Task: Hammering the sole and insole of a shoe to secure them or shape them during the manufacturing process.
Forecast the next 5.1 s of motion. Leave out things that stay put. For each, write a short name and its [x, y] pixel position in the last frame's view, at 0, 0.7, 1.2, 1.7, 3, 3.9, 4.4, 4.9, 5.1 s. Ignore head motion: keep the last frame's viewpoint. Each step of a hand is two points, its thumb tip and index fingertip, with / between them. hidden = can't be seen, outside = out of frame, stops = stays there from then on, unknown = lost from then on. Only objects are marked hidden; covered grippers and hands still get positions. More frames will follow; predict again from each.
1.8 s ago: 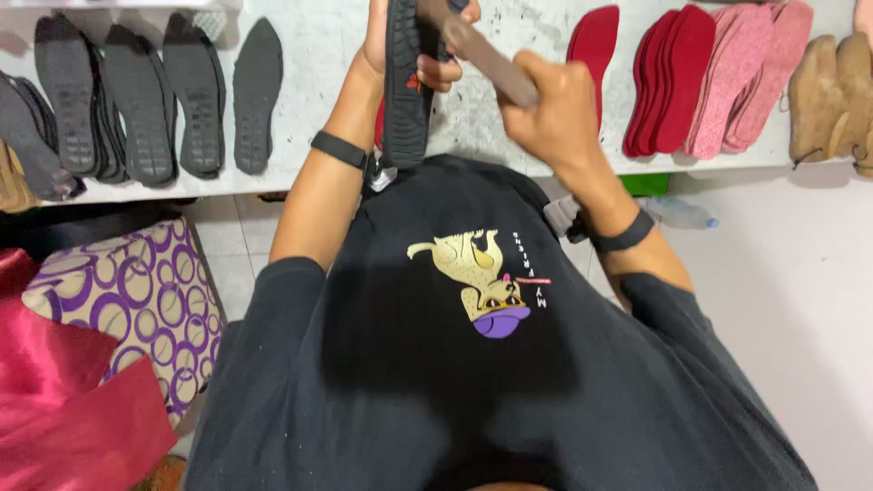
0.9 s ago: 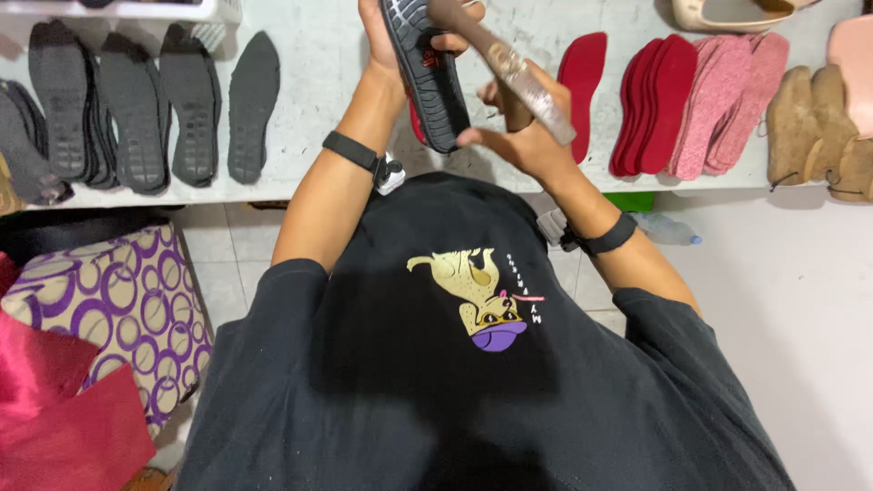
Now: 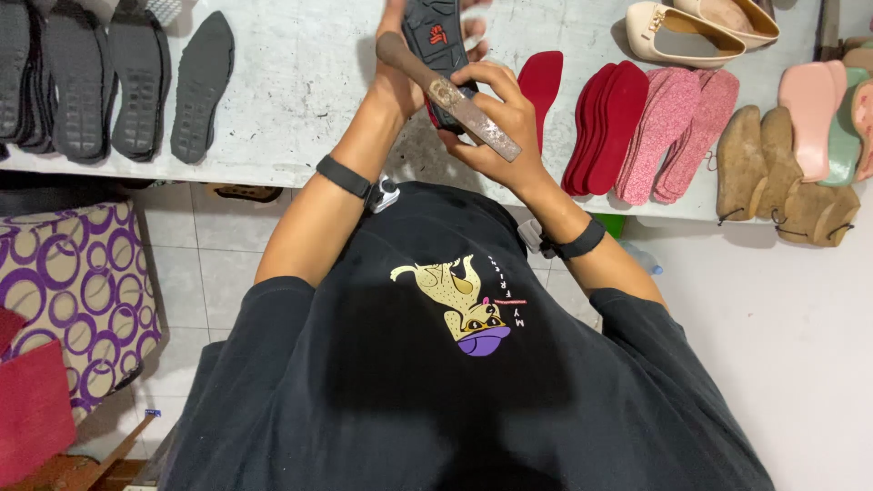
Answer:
wooden-handled cobbler's hammer: [457, 106] [372, 138] [361, 155] [381, 130] [389, 87] [373, 23] outside [408, 21] [395, 41]
black sole with attached red insole: [438, 38] [323, 63] [299, 24] outside outside [336, 16] [320, 1] [302, 2] [298, 15]
left hand: outside [313, 16]/[351, 36] [294, 9]/[341, 8] outside outside [317, 47]/[347, 48] [292, 29]/[342, 25] [279, 22]/[325, 18] [277, 28]/[322, 24]
right hand: [444, 136]/[458, 120] [362, 149]/[370, 151] [370, 167]/[380, 169] [389, 141]/[396, 137] [397, 97]/[406, 101] [378, 38]/[392, 42] [389, 6]/[403, 5] [394, 48]/[406, 41] [389, 65]/[396, 59]

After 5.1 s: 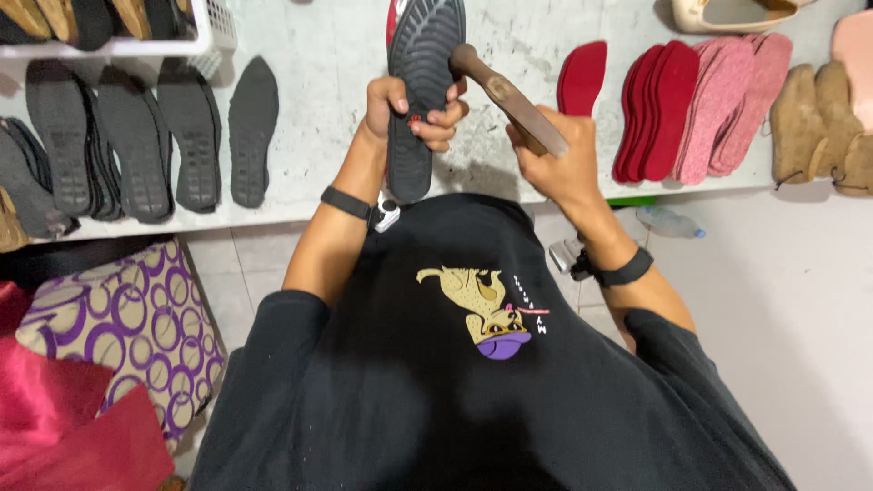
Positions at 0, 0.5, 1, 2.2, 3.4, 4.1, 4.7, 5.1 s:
wooden-handled cobbler's hammer: [516, 106] [473, 153] [464, 209] [534, 98] [465, 191] [494, 169] [515, 86] [532, 88]
black sole with attached red insole: [419, 93] [427, 97] [405, 98] [430, 115] [423, 96] [416, 89] [431, 123] [421, 121]
left hand: [399, 108]/[441, 97] [400, 53]/[460, 84] [367, 52]/[429, 90] [365, 68]/[456, 121] [368, 39]/[450, 87] [352, 32]/[438, 75] [401, 94]/[454, 126] [393, 93]/[447, 120]
right hand: [510, 129]/[515, 122] [482, 174]/[488, 173] [482, 228]/[487, 214] [513, 131]/[528, 140] [476, 205]/[490, 199] [496, 188]/[501, 187] [499, 112]/[510, 106] [510, 119]/[525, 102]

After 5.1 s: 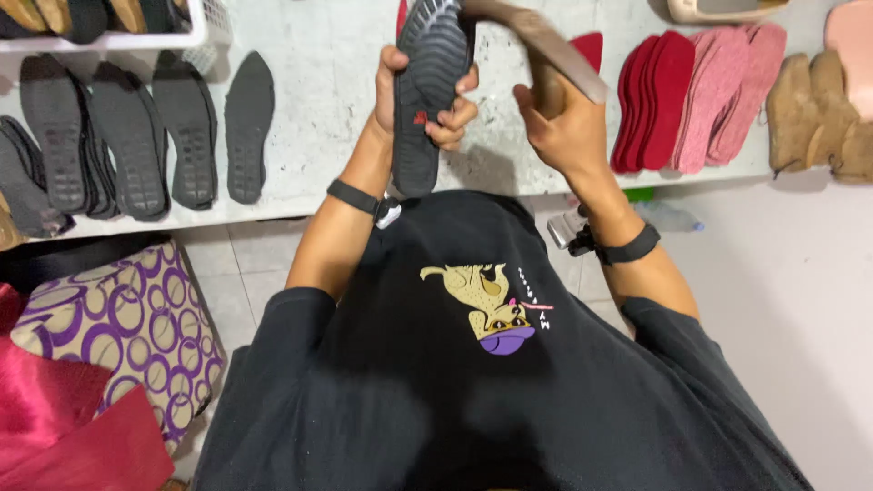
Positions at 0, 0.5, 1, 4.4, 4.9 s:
wooden-handled cobbler's hammer: [542, 57] [498, 126] [487, 167] [497, 88] [497, 88]
black sole with attached red insole: [427, 90] [436, 112] [424, 96] outside outside
left hand: [399, 60]/[453, 90] [416, 57]/[484, 79] [373, 39]/[463, 38] unknown
right hand: [519, 90]/[534, 72] [495, 152]/[498, 134] [502, 186]/[502, 184] outside outside

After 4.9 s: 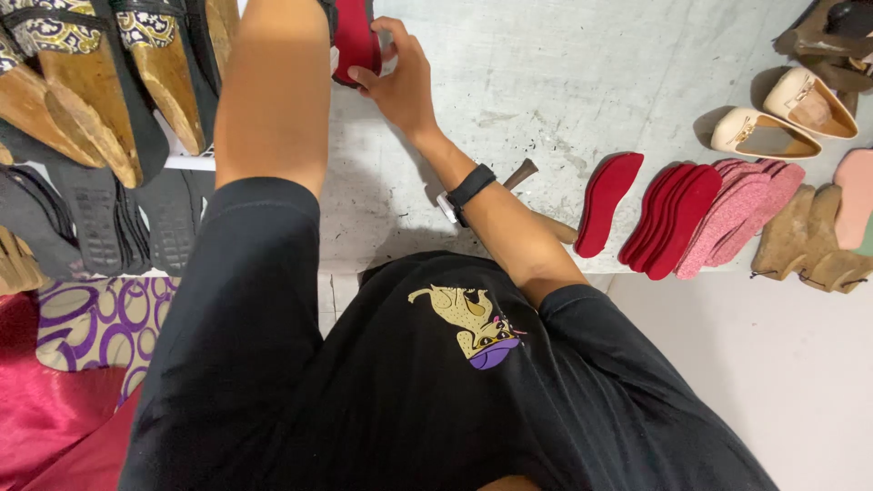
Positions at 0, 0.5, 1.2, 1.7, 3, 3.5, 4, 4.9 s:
wooden-handled cobbler's hammer: [537, 218] [537, 218] [537, 218] [537, 218] [506, 170] [461, 149] stops
black sole with attached red insole: [353, 34] [386, 44] [386, 44] [386, 44] [386, 44] [386, 44] [386, 44] hidden
red insole with gray underside: [606, 202] [606, 202] [606, 202] [606, 202] [606, 202] [652, 160] [599, 150] [372, 120]
right hand: [353, 72]/[370, 26] [417, 113]/[424, 75] [494, 207]/[515, 171] [502, 197]/[517, 158] [537, 198]/[545, 165] [565, 205]/[579, 175] [523, 188]/[545, 145] [389, 155]/[401, 127]

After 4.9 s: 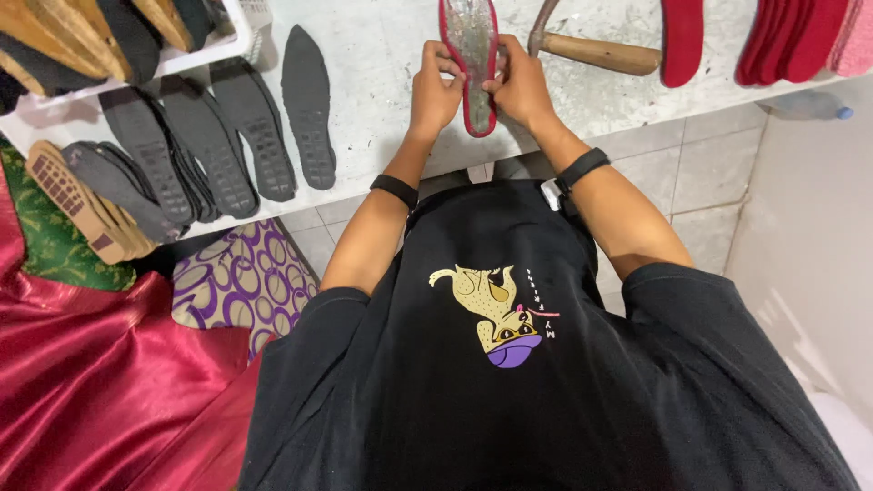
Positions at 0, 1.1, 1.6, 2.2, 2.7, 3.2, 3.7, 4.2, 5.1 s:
red insole with gray underside: [472, 52] [484, 46] [459, 52] [387, 62] stops
left hand: [463, 72]/[449, 49] [473, 86]/[437, 33] [367, 144]/[320, 129] [279, 184]/[235, 174] [263, 193]/[211, 187] [256, 190]/[198, 190] [243, 182]/[189, 186] [238, 185]/[189, 185] [244, 188]/[190, 186]
right hand: [485, 84]/[492, 43] [498, 89]/[503, 9] [481, 50]/[477, 10] [314, 164]/[300, 150] [256, 194]/[232, 181] [247, 191]/[216, 179] [231, 167]/[236, 164] [235, 152]/[242, 155] unknown

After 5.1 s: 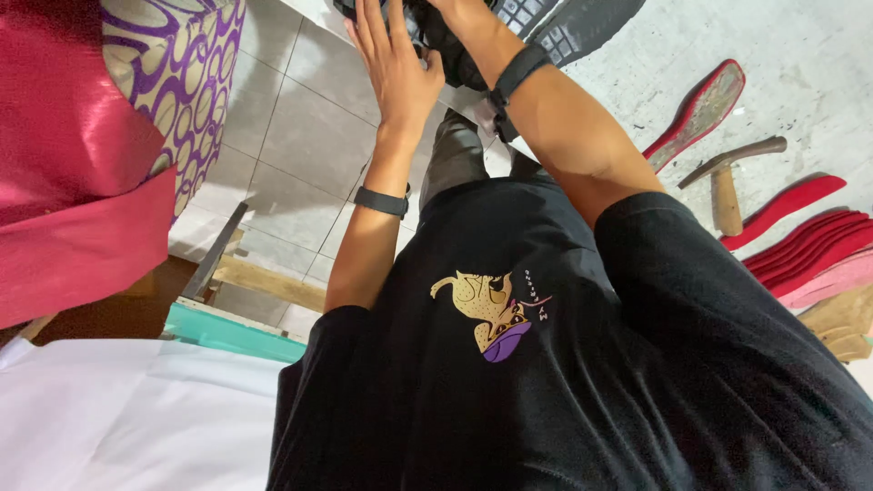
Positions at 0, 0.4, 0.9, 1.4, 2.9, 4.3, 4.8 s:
black rubber sole: hidden hidden hidden outside [689, 170] [693, 147] [706, 138]
left hand: [427, 50]/outside [423, 39]/outside [448, 44]/outside outside [689, 139]/[720, 110] [694, 81]/[681, 78] [704, 82]/[719, 64]

